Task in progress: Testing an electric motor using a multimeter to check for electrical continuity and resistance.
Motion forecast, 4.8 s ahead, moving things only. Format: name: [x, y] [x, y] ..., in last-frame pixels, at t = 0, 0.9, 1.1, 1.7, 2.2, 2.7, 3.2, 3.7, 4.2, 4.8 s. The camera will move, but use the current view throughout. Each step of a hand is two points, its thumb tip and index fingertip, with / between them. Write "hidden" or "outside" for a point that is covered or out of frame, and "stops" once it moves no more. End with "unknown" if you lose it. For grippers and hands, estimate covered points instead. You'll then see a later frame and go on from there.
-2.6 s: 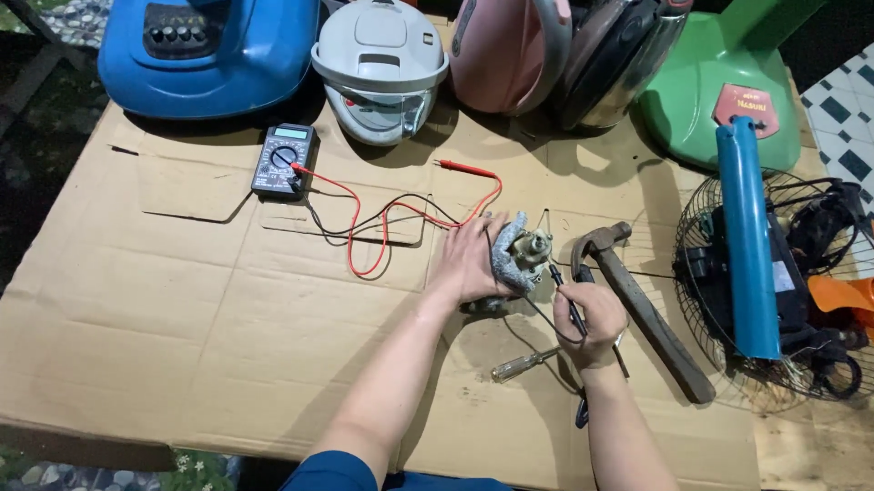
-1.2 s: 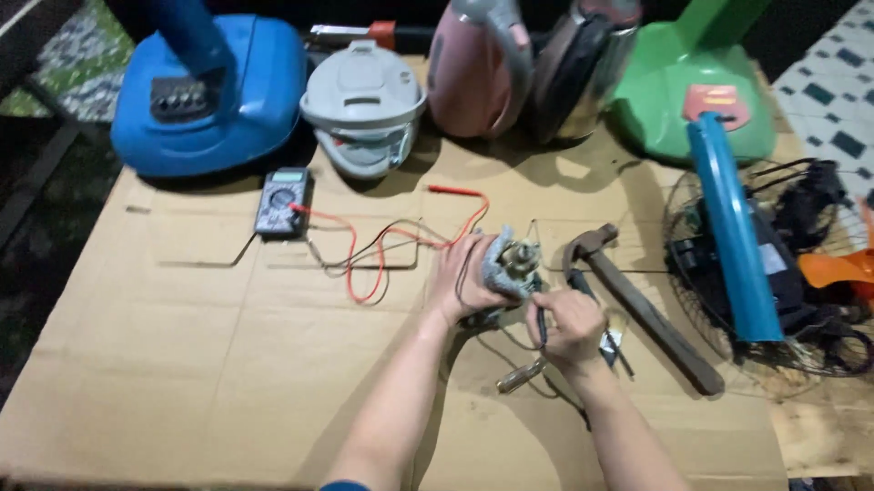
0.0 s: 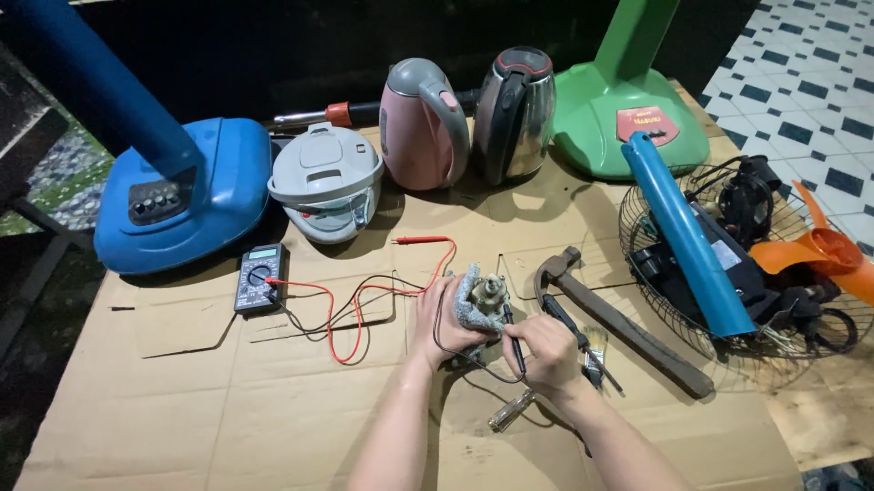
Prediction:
black multimeter probe: [515, 341] [515, 341] [515, 341] [514, 340] [464, 295] [376, 278] [376, 267] stops
red multimeter probe: [422, 240] [422, 240] [422, 240] [422, 240] [422, 240] [414, 243] [407, 247] [502, 145] [518, 237] [431, 254]
grey cloth rag: [468, 303] [467, 304] [467, 303] [467, 305] [452, 288] [463, 358] [464, 323] [469, 302] [467, 303] [473, 314]
small electric motor: [489, 297] [488, 298] [488, 297] [486, 299] [469, 349] [464, 355] [467, 352] [490, 293] [489, 293] [490, 314]
left hand: [491, 341]/[466, 276] [492, 342]/[466, 277] [490, 342]/[466, 277] [489, 343]/[466, 278] [491, 341]/[466, 278] [489, 337]/[463, 288] [486, 341]/[458, 299] [496, 336]/[469, 279] [497, 331]/[466, 275] [501, 328]/[445, 281]
right hand: [505, 333]/[505, 333] [505, 333]/[505, 333] [505, 332]/[505, 333] [503, 332]/[505, 333] [450, 306]/[471, 303] [354, 271]/[363, 270] [417, 245]/[425, 242] [496, 133]/[489, 133] [513, 240]/[519, 243] [421, 270]/[419, 269]

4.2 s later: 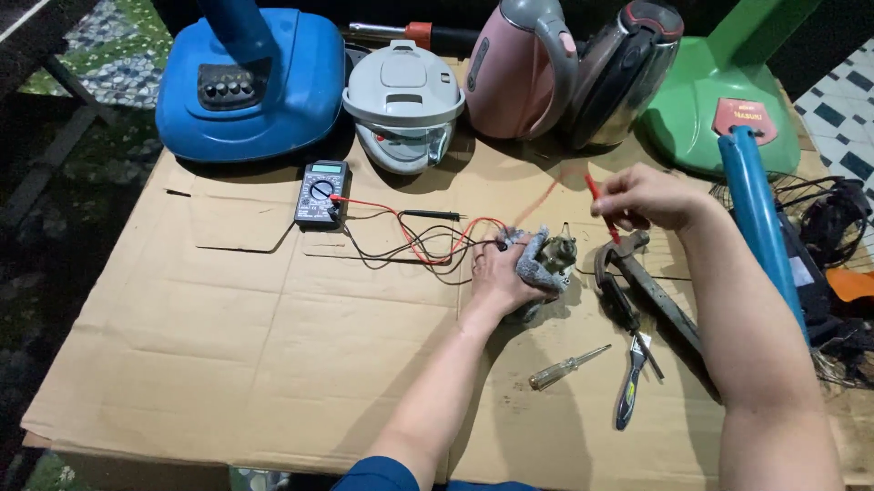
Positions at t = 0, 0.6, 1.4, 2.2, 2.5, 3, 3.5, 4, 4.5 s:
red multimeter probe: [602, 209] [502, 206] [580, 217] [591, 247] [598, 234] [612, 252] [602, 265] [629, 252] [598, 240]
grey cloth rag: [530, 263] [534, 275] [529, 264] [521, 269] [508, 259] [474, 243] [537, 290] [532, 286] [526, 283]
small electric motor: [556, 258] [553, 279] [555, 261] [555, 278] [555, 281] [555, 281] [565, 285] [559, 285] [555, 280]
left hand: [555, 297]/[534, 236] [562, 295]/[509, 236] [551, 298]/[537, 237] [539, 298]/[533, 252] [521, 273]/[514, 221] [487, 251]/[475, 232] [562, 337]/[539, 259] [549, 319]/[542, 256] [549, 316]/[530, 261]
right hand: [595, 210]/[600, 215] [486, 220]/[484, 219] [578, 200]/[574, 213] [592, 232]/[586, 243] [598, 217]/[593, 228] [625, 239]/[615, 248] [613, 250]/[601, 260] [640, 236]/[629, 247] [599, 224]/[592, 236]

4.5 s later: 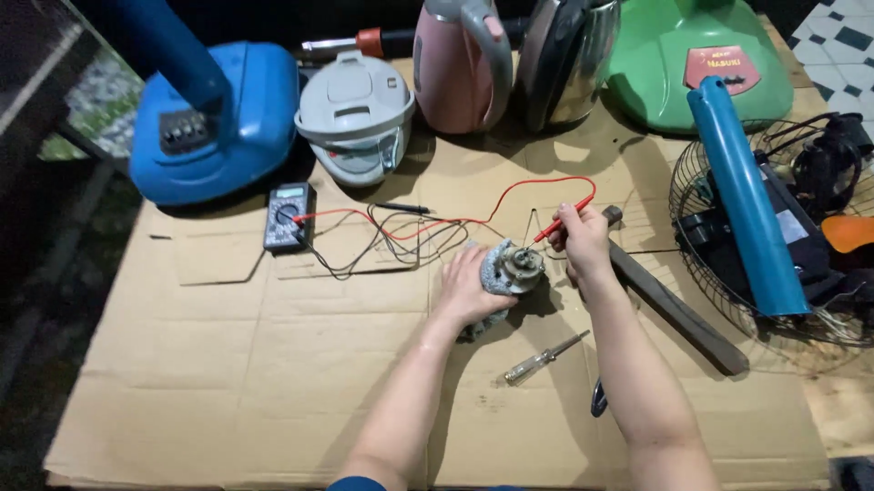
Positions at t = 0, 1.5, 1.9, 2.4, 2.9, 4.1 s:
red multimeter probe: [563, 220] [557, 216] [521, 246] [523, 259] [517, 250] [556, 231]
grey cloth rag: [492, 274] [481, 269] [462, 264] [461, 263] [447, 255] [463, 235]
small electric motor: [519, 267] [509, 261] [490, 251] [488, 250] [471, 238] [485, 217]
left hand: [516, 304]/[495, 251] [502, 296]/[483, 251] [495, 286]/[474, 243] [494, 283]/[469, 246] [481, 267]/[449, 234] [498, 247]/[460, 210]
right hand: [563, 202]/[558, 216] [557, 204]/[552, 213] [510, 248]/[504, 243] [511, 261]/[512, 257] [508, 252]/[504, 244] [541, 228]/[543, 224]

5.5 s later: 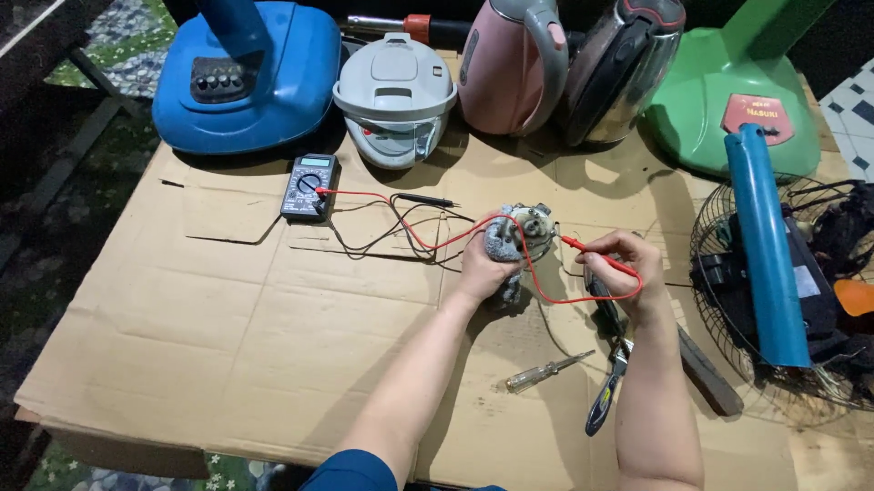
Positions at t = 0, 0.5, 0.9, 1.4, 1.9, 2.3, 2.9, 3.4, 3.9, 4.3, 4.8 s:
red multimeter probe: [595, 255] [596, 262] [596, 265] [596, 257] [551, 273] [568, 279] [575, 280] [560, 286] [558, 287] [559, 287] [559, 294]
left hand: [538, 262]/[510, 221] [527, 273]/[502, 243] [522, 277]/[497, 246] [525, 272]/[499, 250] [526, 274]/[497, 224] [526, 273]/[503, 231] [523, 275]/[507, 235] [528, 271]/[508, 234] [529, 275]/[508, 236] [526, 275]/[508, 234] [534, 276]/[508, 234]
right hand: [581, 257]/[581, 248] [585, 264]/[581, 256] [587, 268]/[582, 259] [581, 252]/[581, 247] [550, 268]/[549, 267] [563, 268]/[558, 267] [570, 270]/[566, 270] [558, 272]/[556, 273] [558, 273]/[556, 277] [560, 273]/[556, 276] [556, 284]/[551, 284]

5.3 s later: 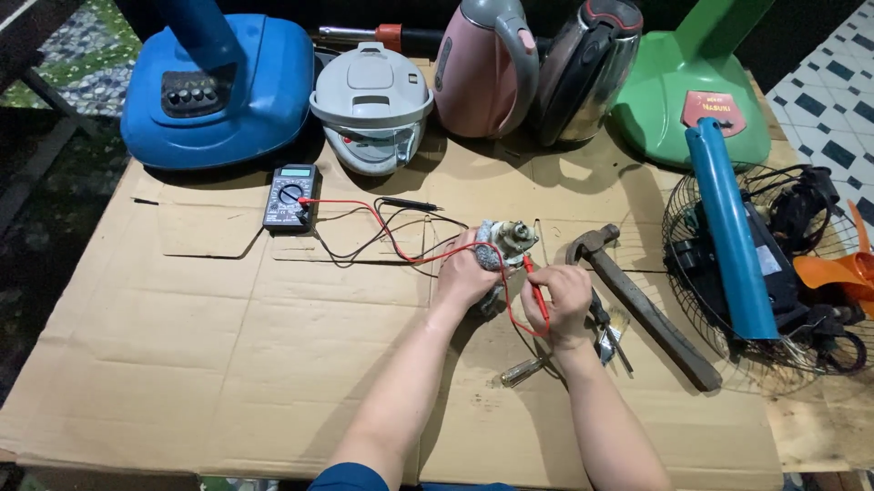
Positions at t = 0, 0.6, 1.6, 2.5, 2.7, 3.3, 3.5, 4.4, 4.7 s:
red multimeter probe: [537, 291] [541, 288] [541, 288] [540, 289] [540, 288] [493, 281] stops
left hand: [510, 269]/[485, 235] [511, 271]/[484, 235] [509, 270]/[485, 235] [509, 271]/[485, 236] [510, 271]/[485, 235] [495, 268]/[483, 235] [487, 270]/[483, 234] [504, 271]/[481, 235] [500, 269]/[481, 237]
right hand: [534, 278]/[530, 281] [535, 277]/[531, 280] [535, 278]/[533, 281] [533, 280]/[532, 283] [532, 280]/[533, 281] [505, 273]/[502, 267] [499, 271]/[498, 266] [498, 276]/[494, 270] [494, 277]/[492, 272]

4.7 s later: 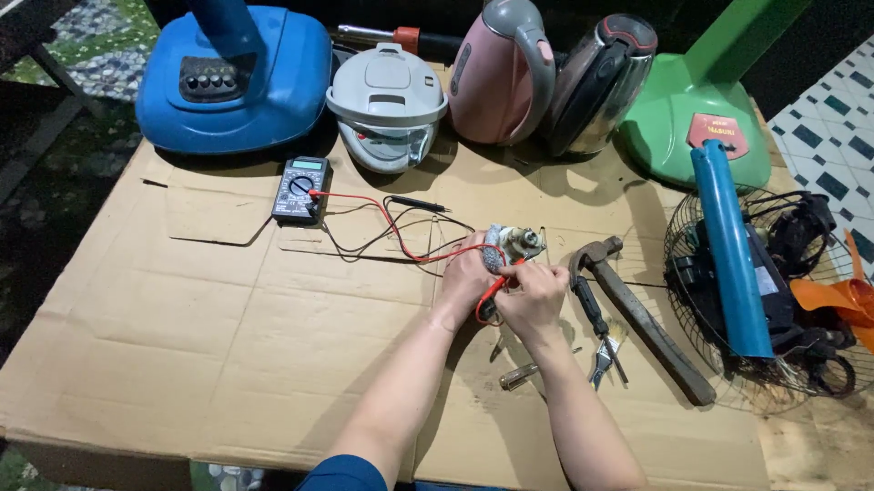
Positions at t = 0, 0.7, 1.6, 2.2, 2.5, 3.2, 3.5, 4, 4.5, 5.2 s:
red multimeter probe: [500, 282] [521, 279] [520, 277] [528, 257] [475, 253] [458, 241] [530, 218] [546, 183] [523, 201] [525, 202]
grey cloth rag: [492, 252] [491, 253] [491, 251] [493, 254] [493, 231] [490, 232] [491, 248] [495, 252] stops
left hand: [506, 273]/[489, 241] [508, 280]/[491, 241] [507, 277]/[491, 238] [508, 283]/[488, 251] [499, 254]/[493, 238] [500, 267]/[496, 250] [513, 280]/[486, 245] [520, 278]/[495, 238] stops
right hand: [500, 280]/[499, 275] [510, 267]/[511, 271] [510, 266]/[510, 269] [512, 251]/[516, 250] [484, 253]/[482, 244] [463, 245]/[457, 234] [529, 215]/[530, 210] [535, 182]/[544, 191] [512, 196]/[521, 205] [513, 199]/[521, 207]

